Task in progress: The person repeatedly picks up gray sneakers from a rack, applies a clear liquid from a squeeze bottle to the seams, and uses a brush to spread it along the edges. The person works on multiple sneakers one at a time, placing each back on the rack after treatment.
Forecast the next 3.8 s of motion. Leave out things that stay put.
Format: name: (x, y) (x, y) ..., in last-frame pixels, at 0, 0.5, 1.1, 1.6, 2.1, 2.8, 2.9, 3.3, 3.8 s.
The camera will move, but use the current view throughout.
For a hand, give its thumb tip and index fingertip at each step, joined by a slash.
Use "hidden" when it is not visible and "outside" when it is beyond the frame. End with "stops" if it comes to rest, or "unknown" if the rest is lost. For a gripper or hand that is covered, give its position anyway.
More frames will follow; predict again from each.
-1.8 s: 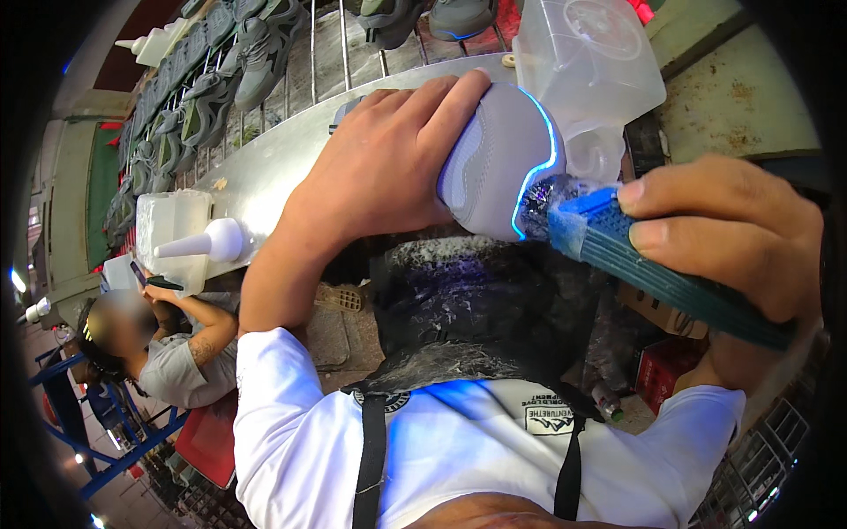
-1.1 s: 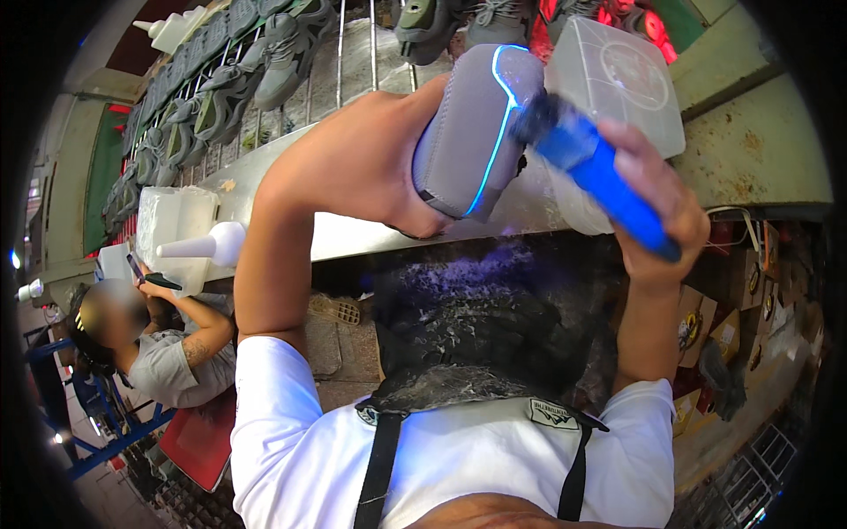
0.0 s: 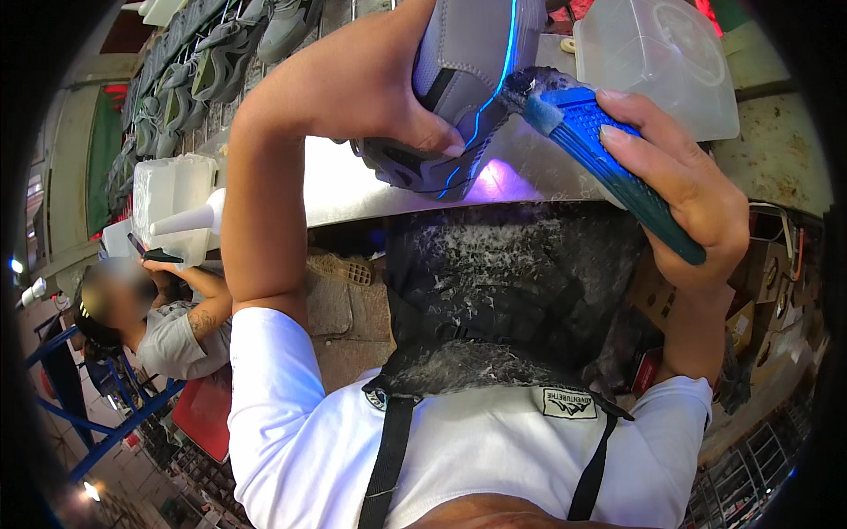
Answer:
gray sneaker: (457, 93) (444, 99) (434, 97) (422, 94) (315, 140) (441, 189) (452, 202) (449, 213) (448, 212)
blue-green handled brush: (602, 156) (560, 154) (566, 143) (634, 135) (673, 194) (612, 186) (597, 134) (622, 233) (602, 248)
left hand: (450, 135)/(478, 3) (454, 116)/outside (441, 127)/outside (438, 160)/(413, 44) (369, 217)/(316, 165) (387, 197)/(399, 69) (398, 214)/(423, 76) (402, 229)/(427, 79) (413, 239)/(428, 78)
right hand: (619, 178)/(608, 132) (571, 176)/(562, 132) (559, 160)/(560, 123) (661, 180)/(631, 131) (676, 193)/(674, 187) (664, 195)/(632, 181) (639, 162)/(601, 135) (639, 269)/(629, 188) (600, 270)/(605, 221)

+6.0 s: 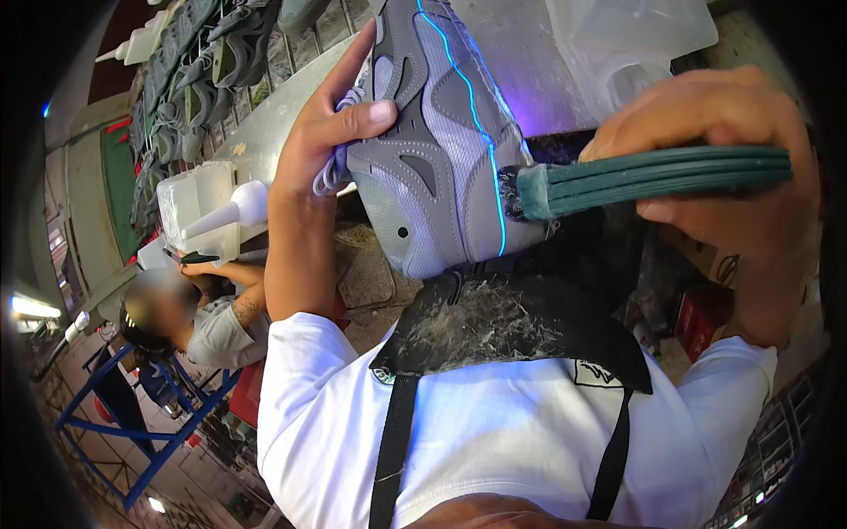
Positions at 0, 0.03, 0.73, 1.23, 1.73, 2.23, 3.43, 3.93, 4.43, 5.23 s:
gray sneaker: (443, 152) (443, 149) (441, 113) (405, 112) (410, 130) (399, 143) outside outside stops
blue-green handled brush: (644, 181) (645, 181) (703, 99) (709, 46) (674, 34) (686, 104) (698, 164) (679, 122) (676, 118) (683, 111)
left hand: (387, 104)/(392, 34) (387, 102)/(393, 35) (347, 78)/(397, 70) (368, 148)/(442, 161) (420, 182)/(478, 193) (434, 188)/(485, 190) outside outside (551, 406)/(560, 441) (473, 396)/(535, 447)
right hand: (659, 221)/(628, 157) (660, 224)/(626, 155) (662, 59)/(584, 0) (671, 35)/outside (714, 76)/(686, 21) (713, 128)/(695, 113) (700, 186)/(714, 162) (677, 139)/(686, 108) (684, 123)/(690, 103) (687, 109)/(691, 90)

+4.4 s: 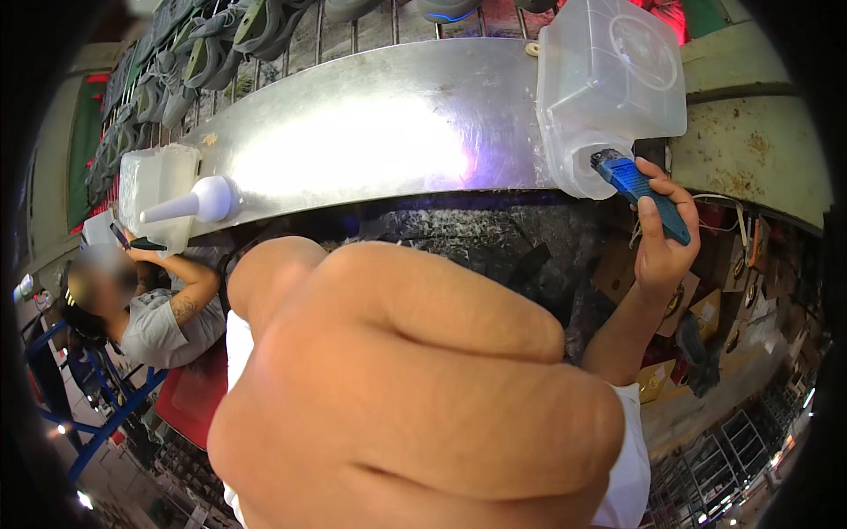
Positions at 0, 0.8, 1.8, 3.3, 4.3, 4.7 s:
blue-green handled brush: (641, 194) (648, 189) (607, 156) (607, 188) (624, 222) (662, 160)
left hand: (557, 406)/(561, 432) (502, 401)/(564, 428) (566, 98)/(631, 99) (473, 119)/(506, 92) (412, 143)/(424, 122) (353, 92)/(354, 64)
right hand: (647, 199)/(657, 184) (652, 189)/(660, 173) (615, 202)/(607, 185) (593, 193)/(611, 179) (628, 202)/(626, 206) (684, 114)/(676, 138)

